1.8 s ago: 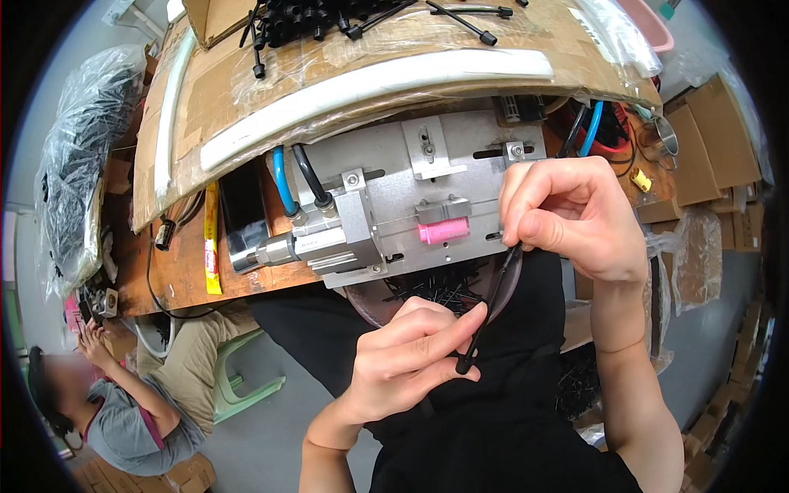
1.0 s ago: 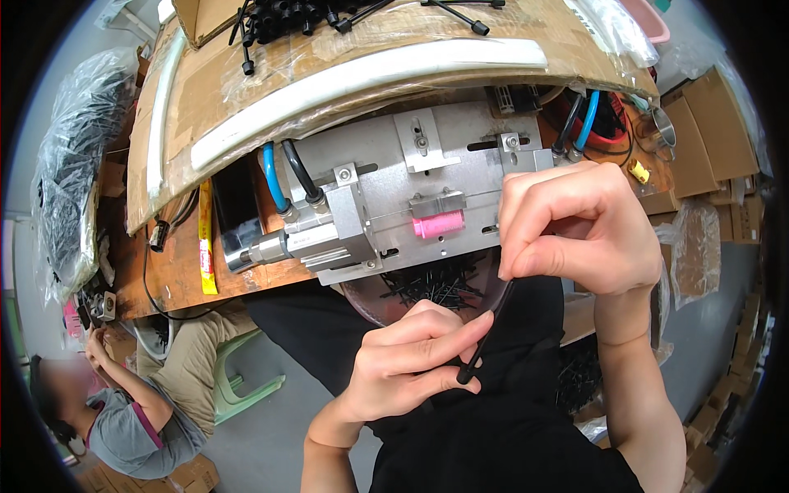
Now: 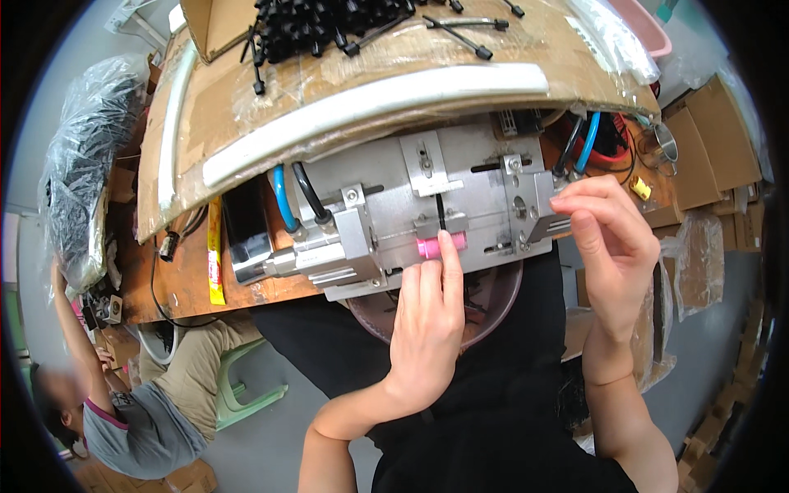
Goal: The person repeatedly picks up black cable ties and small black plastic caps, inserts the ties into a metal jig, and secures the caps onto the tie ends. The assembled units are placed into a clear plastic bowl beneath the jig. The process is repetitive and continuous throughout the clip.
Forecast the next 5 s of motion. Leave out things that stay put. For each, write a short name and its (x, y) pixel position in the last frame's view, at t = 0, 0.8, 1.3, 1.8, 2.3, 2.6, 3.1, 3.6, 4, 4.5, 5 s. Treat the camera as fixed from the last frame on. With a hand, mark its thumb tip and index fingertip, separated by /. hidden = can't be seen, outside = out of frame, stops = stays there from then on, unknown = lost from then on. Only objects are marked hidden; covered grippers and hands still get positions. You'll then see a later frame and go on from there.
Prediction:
black cable tie with cap: (377, 33) (377, 33) (377, 33) (405, 45) (332, 62) (327, 61) (438, 233) (436, 232) hidden hidden hidden
black cable tie with cap: hidden hidden hidden hidden hidden hidden hidden (518, 261) (446, 239) hidden hidden
left hand: (436, 299)/(440, 230) (335, 37)/outside (374, 21)/outside (358, 66)/(366, 43) (319, 127)/(330, 100) (317, 126)/(327, 99) (438, 310)/(444, 251) (436, 297)/(436, 238) (429, 319)/(414, 261) (452, 12)/outside (292, 71)/(298, 40)
right hand: (560, 215)/(559, 206) (497, 28)/(500, 20) (442, 6)/(430, 2) (445, 26)/(440, 15) (542, 34)/(544, 24) (442, 9)/(429, 5) unknown

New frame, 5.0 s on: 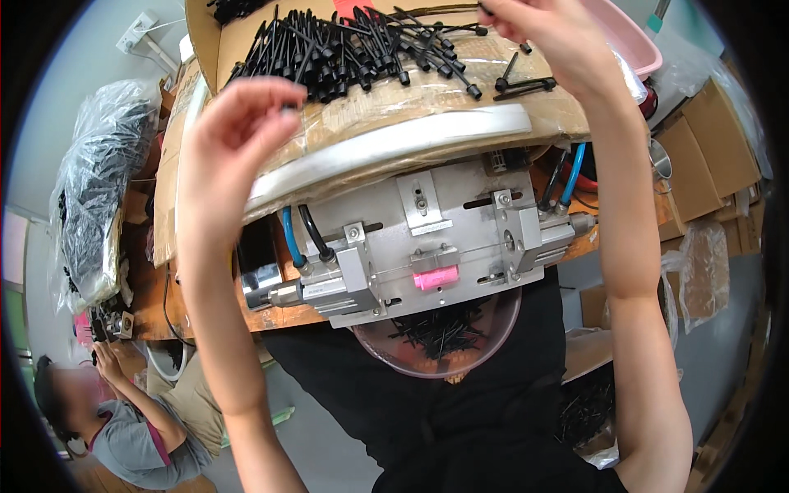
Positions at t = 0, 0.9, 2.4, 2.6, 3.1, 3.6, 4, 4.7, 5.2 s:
black cable tie with cap: (291, 106) (426, 265) (447, 281) (439, 262) (435, 262) hidden hidden hidden hidden
black cable tie with cap: hidden hidden (514, 94) (514, 94) (514, 94) (446, 112) (428, 215) (456, 214) (519, 74)
black cable tie with cap: hidden hidden hidden hidden hidden hidden (342, 86) (334, 110) (315, 114)
left hand: (292, 122)/(296, 91) (430, 311)/(444, 290) (449, 353)/(449, 300) (438, 325)/(439, 269) (442, 312)/(457, 245) (386, 111)/(397, 92) (327, 106)/(340, 91) (319, 171)/(323, 148) (316, 172)/(315, 153)
right hand: outside (468, 44)/(465, 29) (459, 263)/(446, 245) (495, 253)/(483, 243) (561, 200)/(551, 192) (494, 19)/(493, 17) (485, 33)/(508, 32) (505, 228)/(503, 220) (470, 36)/(477, 21)

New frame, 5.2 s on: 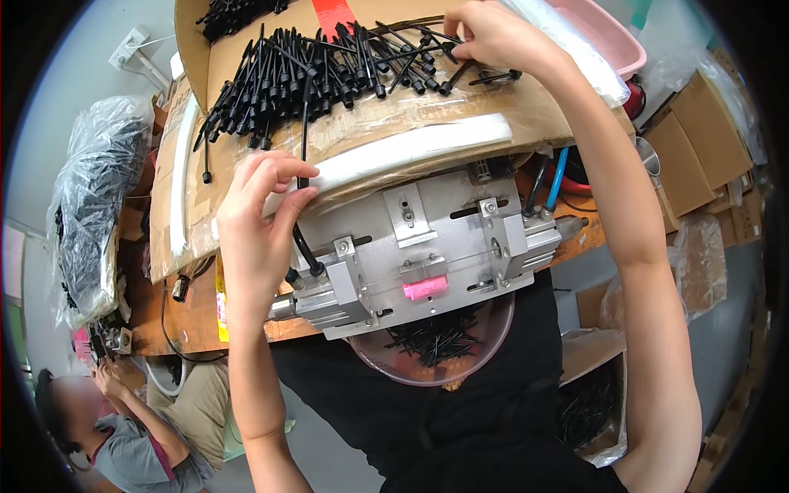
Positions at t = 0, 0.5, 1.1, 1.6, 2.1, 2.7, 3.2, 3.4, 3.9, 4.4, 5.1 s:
black cable tie with cap: (304, 133) (425, 272) (433, 288) hidden hidden hidden hidden hidden hidden hidden hidden
black cable tie with cap: (444, 43) (555, 71) (449, 278) (432, 282) hidden hidden hidden hidden hidden hidden hidden
black cable tie with cap: hidden hidden hidden hidden (374, 87) (338, 193) (432, 271) (424, 273) hidden hidden hidden
black cable tie with cap: hidden hidden hidden hidden (434, 48) (509, 56) (567, 126) (488, 253) (430, 281) hidden hidden
black cable tie with cap: hidden hidden hidden hidden hidden hidden hidden hidden (351, 108) (431, 275) (428, 316)
left hand: (307, 189)/(306, 170) (430, 333)/(428, 281) (422, 348)/(415, 289) (390, 324)/(385, 258) (368, 98)/(374, 75) (360, 271)/(346, 199) (431, 333)/(434, 276) (423, 337)/(428, 276) (342, 154)/(364, 136) (432, 340)/(435, 285) (433, 376)/(431, 334)
right hand: (453, 48)/(460, 33) (577, 79)/(545, 64) (458, 329)/(453, 284) (449, 334)/(435, 283) (450, 38)/(437, 35) (516, 12)/outside (565, 207)/(566, 182) (478, 310)/(483, 262) (441, 333)/(431, 286) (456, 29)/(446, 4) (444, 335)/(436, 288)

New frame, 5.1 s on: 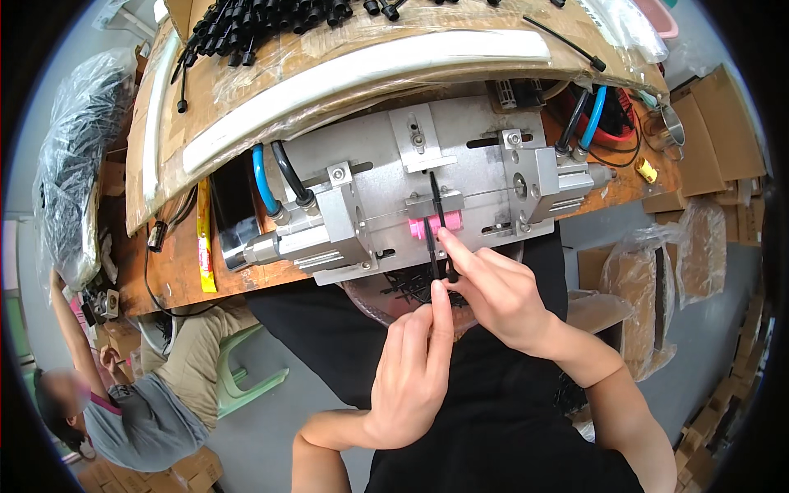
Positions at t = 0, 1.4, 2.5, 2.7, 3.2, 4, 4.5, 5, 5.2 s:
black cable tie with cap: hidden hidden (439, 221) (437, 221) (438, 223) (442, 295) (439, 221) hidden hidden
left hand: (436, 332)/(438, 283) (351, 105)/(360, 69) (422, 311)/(415, 238) (414, 306)/(407, 237) (416, 307)/(412, 238) (411, 240)/(428, 228) (379, 257)/(368, 204) (401, 1)/outside (429, 4)/outside
right hand: (450, 284)/(445, 228) outside (451, 278)/(442, 227) (446, 278)/(437, 226) (448, 280)/(438, 229) (452, 338)/(443, 298) (448, 274)/(436, 225) (523, 79)/(500, 51) (499, 1)/outside

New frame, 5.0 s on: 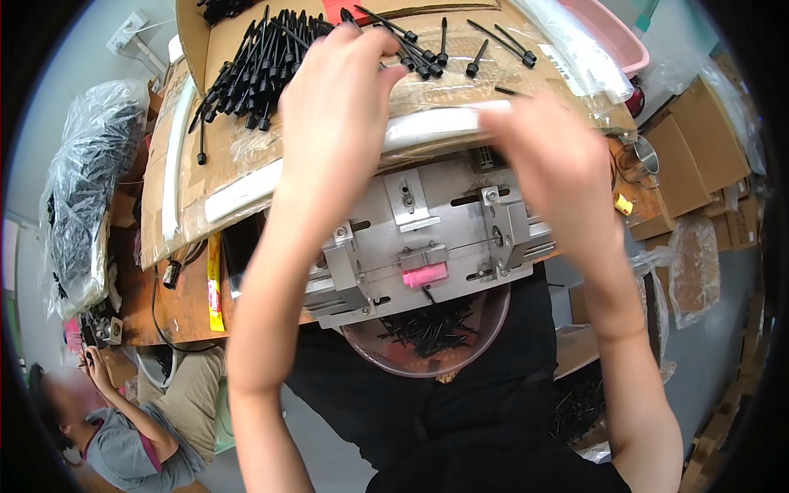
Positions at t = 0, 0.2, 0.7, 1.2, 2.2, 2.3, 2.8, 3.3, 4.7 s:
black cable tie with cap: hidden (421, 65) (364, 82) (421, 261) hidden hidden hidden hidden hidden
black cable tie with cap: (477, 57) (468, 65) (437, 50) (436, 120) (427, 271) (421, 272) (420, 275) hidden hidden
black cable tie with cap: hidden hidden hidden hidden (374, 80) (366, 87) (335, 178) (426, 259) hidden
left hand: (391, 77)/(385, 54) (415, 73)/(413, 49) (331, 137)/(335, 109) (423, 328)/(425, 273) (357, 104)/(359, 85) (349, 114)/(354, 93) (362, 248)/(356, 207) (425, 323)/(427, 264) (321, 101)/(309, 94)
right hand: (494, 145)/(474, 122) (477, 65)/(464, 51) (439, 52)/(427, 42) (523, 43)/(499, 22) (442, 325)/(424, 277) (449, 301)/(425, 259) (413, 100)/(403, 92) (400, 60)/(402, 60) (469, 94)/(463, 77)

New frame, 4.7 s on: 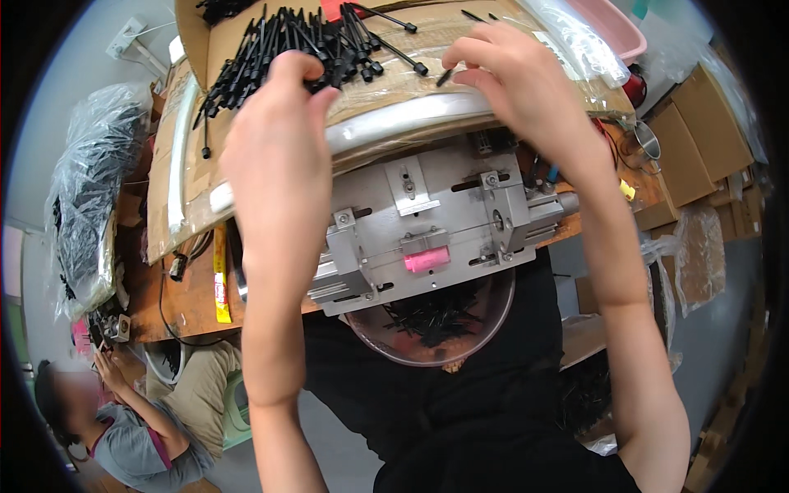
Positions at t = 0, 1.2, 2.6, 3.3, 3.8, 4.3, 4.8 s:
black cable tie with cap: (316, 81) (448, 242) hidden hidden hidden hidden hidden
black cable tie with cap: hidden hidden hidden (529, 87) (451, 252) (429, 250) hidden
black cable tie with cap: (397, 53) (397, 53) (397, 53) (397, 53) (397, 53) (397, 53) (426, 54)
left hand: (323, 93)/(312, 86) (424, 319)/(442, 263) (360, 55)/(360, 49) (429, 309)/(428, 253) (426, 320)/(409, 258) (381, 223)/(379, 161) (368, 84)/(371, 67)
right hand: (464, 82)/(457, 66) (452, 207)/(440, 204) (413, 18)/(415, 17) (579, 140)/(547, 108) (461, 305)/(456, 256) (447, 280)/(435, 231) (432, 57)/(427, 59)

